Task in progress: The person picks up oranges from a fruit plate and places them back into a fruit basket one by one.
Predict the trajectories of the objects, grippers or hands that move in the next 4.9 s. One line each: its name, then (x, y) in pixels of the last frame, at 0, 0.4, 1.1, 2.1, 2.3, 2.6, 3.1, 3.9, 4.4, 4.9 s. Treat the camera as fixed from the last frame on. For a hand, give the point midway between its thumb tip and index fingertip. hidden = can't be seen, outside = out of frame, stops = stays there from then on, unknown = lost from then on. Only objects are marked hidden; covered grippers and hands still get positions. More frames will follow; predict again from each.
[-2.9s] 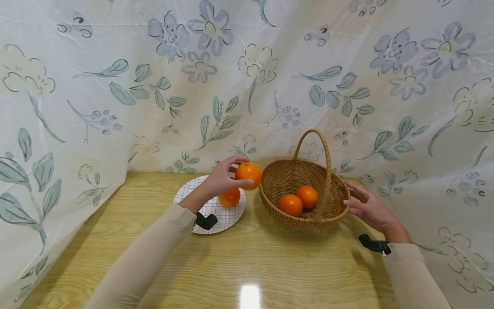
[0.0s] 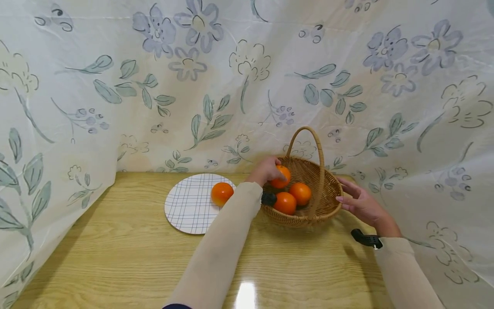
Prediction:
orange: (280, 177) (286, 190) stops
left hand: (285, 174) (290, 170) (273, 167) (235, 179) (231, 183) (228, 188) (226, 193) (227, 196) (229, 192) (232, 186)

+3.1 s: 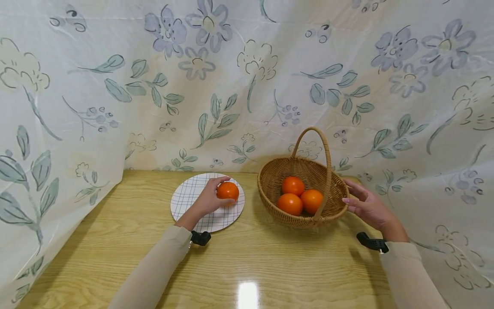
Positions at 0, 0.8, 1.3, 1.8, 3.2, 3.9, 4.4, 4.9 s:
orange: (228, 193) (229, 194) (231, 191) (235, 186) (257, 170) (268, 164) (280, 163) (294, 163)
left hand: (233, 190) (234, 193) (236, 189) (239, 183) (261, 165) (273, 159) (284, 158) (299, 158)

